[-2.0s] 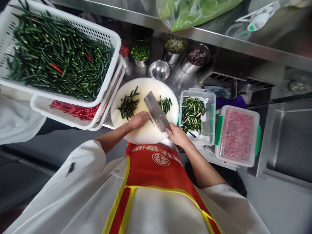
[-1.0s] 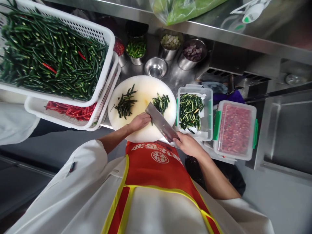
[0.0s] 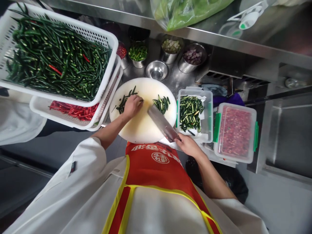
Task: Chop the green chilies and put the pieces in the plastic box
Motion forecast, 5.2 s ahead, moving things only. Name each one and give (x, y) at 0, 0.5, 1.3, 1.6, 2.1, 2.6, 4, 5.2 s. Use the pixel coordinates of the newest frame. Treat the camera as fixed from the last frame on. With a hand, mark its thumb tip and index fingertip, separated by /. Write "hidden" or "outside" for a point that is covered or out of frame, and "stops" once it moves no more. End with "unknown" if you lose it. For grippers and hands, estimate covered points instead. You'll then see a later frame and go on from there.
steel cleaver: (162, 123) (161, 122) (155, 113) (159, 129) (161, 119) (159, 122) (163, 119) (156, 113)
green chili: (141, 101) (152, 122) (152, 122) hidden hidden hidden hidden hidden
green chili: hidden hidden hidden (130, 113) (149, 119) (151, 122) hidden hidden
left hand: (143, 103)/(143, 101) (151, 122)/(152, 121) (150, 120)/(150, 121) (131, 114)/(129, 115) (147, 120)/(146, 120) (150, 121)/(151, 122) (148, 117)/(149, 117) (143, 118)/(146, 118)
right hand: (175, 139)/(176, 141) (174, 138)/(174, 140) (166, 129)/(166, 131) (175, 142)/(176, 145) (173, 135)/(174, 137) (172, 138)/(173, 140) (175, 135)/(175, 137) (167, 131)/(167, 132)

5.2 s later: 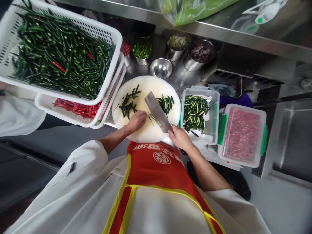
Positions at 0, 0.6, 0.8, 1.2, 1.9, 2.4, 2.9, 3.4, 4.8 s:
steel cleaver: (158, 112) (166, 120) (165, 119) (162, 123) (157, 112) (163, 124) (162, 122) (164, 126) (162, 121)
green chili: hidden (152, 113) (151, 118) (153, 121) (153, 123) hidden hidden hidden hidden
green chili: hidden hidden hidden hidden hidden (142, 109) (152, 124) (153, 124) hidden
left hand: (145, 117)/(148, 117) (149, 115)/(150, 114) (150, 118)/(153, 117) (151, 120)/(153, 119) (152, 121)/(154, 121) (140, 110)/(141, 109) (149, 124)/(151, 124) (150, 122)/(152, 122) (151, 124)/(153, 122)
right hand: (169, 131)/(169, 132) (176, 137)/(177, 139) (176, 137)/(177, 139) (175, 140)/(175, 141) (167, 130)/(167, 131) (177, 140)/(176, 143) (175, 139)/(176, 141) (180, 142)/(180, 144) (175, 138)/(175, 140)

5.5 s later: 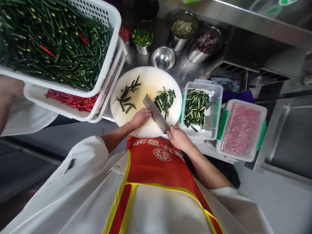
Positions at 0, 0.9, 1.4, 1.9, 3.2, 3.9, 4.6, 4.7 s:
steel cleaver: (156, 114) (164, 115) (164, 119) (155, 110) (155, 113) (158, 119) (163, 122) (165, 122)
green chili: hidden (142, 113) (153, 118) (153, 119) hidden hidden hidden hidden
green chili: hidden (130, 105) (130, 105) (130, 105) (151, 119) hidden hidden hidden
green chili: (121, 105) (121, 105) (121, 105) (121, 105) (121, 105) (120, 104) (150, 118) (151, 118)
left hand: (152, 116)/(152, 117) (141, 114)/(143, 112) (151, 117)/(153, 117) (152, 117)/(153, 118) (150, 117)/(151, 118) (121, 108)/(125, 105) (150, 119)/(151, 119) (150, 119)/(151, 119)
right hand: (170, 132)/(170, 134) (176, 133)/(177, 135) (177, 136)/(177, 138) (166, 128)/(167, 129) (168, 129)/(169, 132) (173, 134)/(174, 137) (179, 136)/(180, 139) (182, 136)/(183, 139)

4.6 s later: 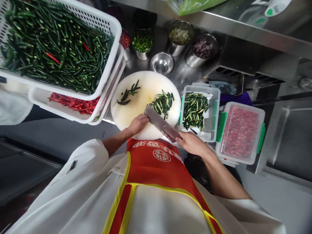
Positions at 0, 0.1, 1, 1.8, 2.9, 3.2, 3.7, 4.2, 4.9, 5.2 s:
steel cleaver: (161, 124) (163, 124) (156, 121) (157, 123) (156, 121) (148, 112) (150, 124) (156, 119) (153, 113) (153, 124)
green chili: hidden hidden hidden (126, 108) (144, 119) (145, 120) hidden hidden hidden hidden
green chili: hidden hidden hidden hidden hidden hidden (125, 100) (144, 119) (142, 117) hidden
left hand: (149, 121)/(150, 121) (149, 121)/(150, 121) (146, 119)/(148, 119) (125, 110)/(127, 110) (143, 117)/(145, 116) (143, 117)/(144, 117) (125, 102)/(127, 101) (143, 120)/(144, 120) (136, 111)/(137, 111) (126, 101)/(128, 102)
right hand: (178, 138)/(178, 141) (180, 137)/(181, 140) (168, 135)/(169, 137) (170, 137)/(171, 139) (170, 136)/(171, 139) (158, 128)/(160, 129) (166, 137)/(166, 139) (169, 134)/(170, 137) (165, 128)/(166, 130) (169, 136)/(170, 138)

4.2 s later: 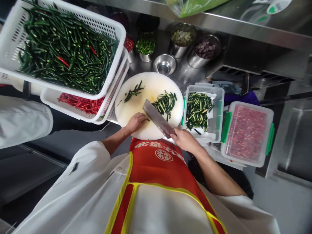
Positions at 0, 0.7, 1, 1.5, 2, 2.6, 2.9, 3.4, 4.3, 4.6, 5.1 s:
steel cleaver: (159, 119) (156, 113) (156, 124) (161, 115) (160, 123) (158, 113) (155, 129) (159, 119) (158, 125) (164, 118) (161, 122)
green chili: hidden hidden (129, 96) (136, 103) (148, 119) (144, 117) hidden hidden hidden hidden hidden
green chili: hidden hidden hidden (144, 100) (144, 100) (144, 100) (145, 100) (149, 119) hidden hidden hidden
green chili: hidden hidden hidden (140, 95) (140, 95) (140, 95) (140, 95) (140, 95) (142, 95) (145, 116) (147, 118)
left hand: (146, 120)/(147, 120) (139, 111)/(141, 111) (130, 101)/(131, 102) (134, 105)/(134, 106) (146, 120)/(148, 120) (142, 113)/(144, 113) (142, 101)/(143, 103) (147, 119)/(149, 119) (141, 97)/(144, 96) (146, 115)/(146, 115) (148, 120)/(150, 120)
right hand: (172, 134)/(173, 136) (167, 128)/(169, 130) (172, 136)/(173, 138) (173, 132)/(174, 133) (175, 137)/(176, 139) (170, 131)/(171, 132) (172, 142)/(172, 143) (172, 136)/(173, 137) (172, 139)/(172, 141) (175, 135)/(176, 136) (175, 137)/(176, 139)

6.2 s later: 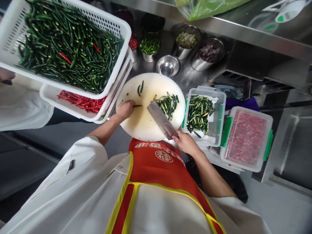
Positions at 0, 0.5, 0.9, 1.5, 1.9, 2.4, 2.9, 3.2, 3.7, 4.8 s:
steel cleaver: (162, 120) (160, 121) (160, 121) (158, 124) (161, 120) (160, 119) (159, 121) (156, 111) (160, 125) (150, 115)
green chili: (137, 105) (150, 121) (150, 120) hidden hidden hidden hidden hidden hidden hidden
green chili: (138, 90) (138, 90) (138, 90) (138, 92) (139, 106) (147, 118) (150, 120) (149, 120) hidden hidden
green chili: (142, 86) (142, 86) (142, 86) (142, 86) (142, 86) (142, 86) (142, 86) (142, 86) (141, 93) (148, 121)
left hand: (134, 107)/(136, 106) (148, 120)/(150, 120) (148, 120)/(150, 120) (138, 93)/(141, 93) (138, 108)/(140, 109) (146, 115)/(147, 117) (149, 119)/(150, 120) (149, 119)/(149, 120) (141, 93)/(143, 95) (148, 123)/(149, 123)
right hand: (173, 136)/(174, 137) (173, 136)/(175, 138) (170, 135)/(172, 137) (172, 139)/(173, 141) (173, 136)/(173, 137) (172, 136)/(173, 137) (171, 136)/(173, 138) (163, 128)/(165, 129) (174, 140)/(175, 142) (162, 131)/(164, 131)

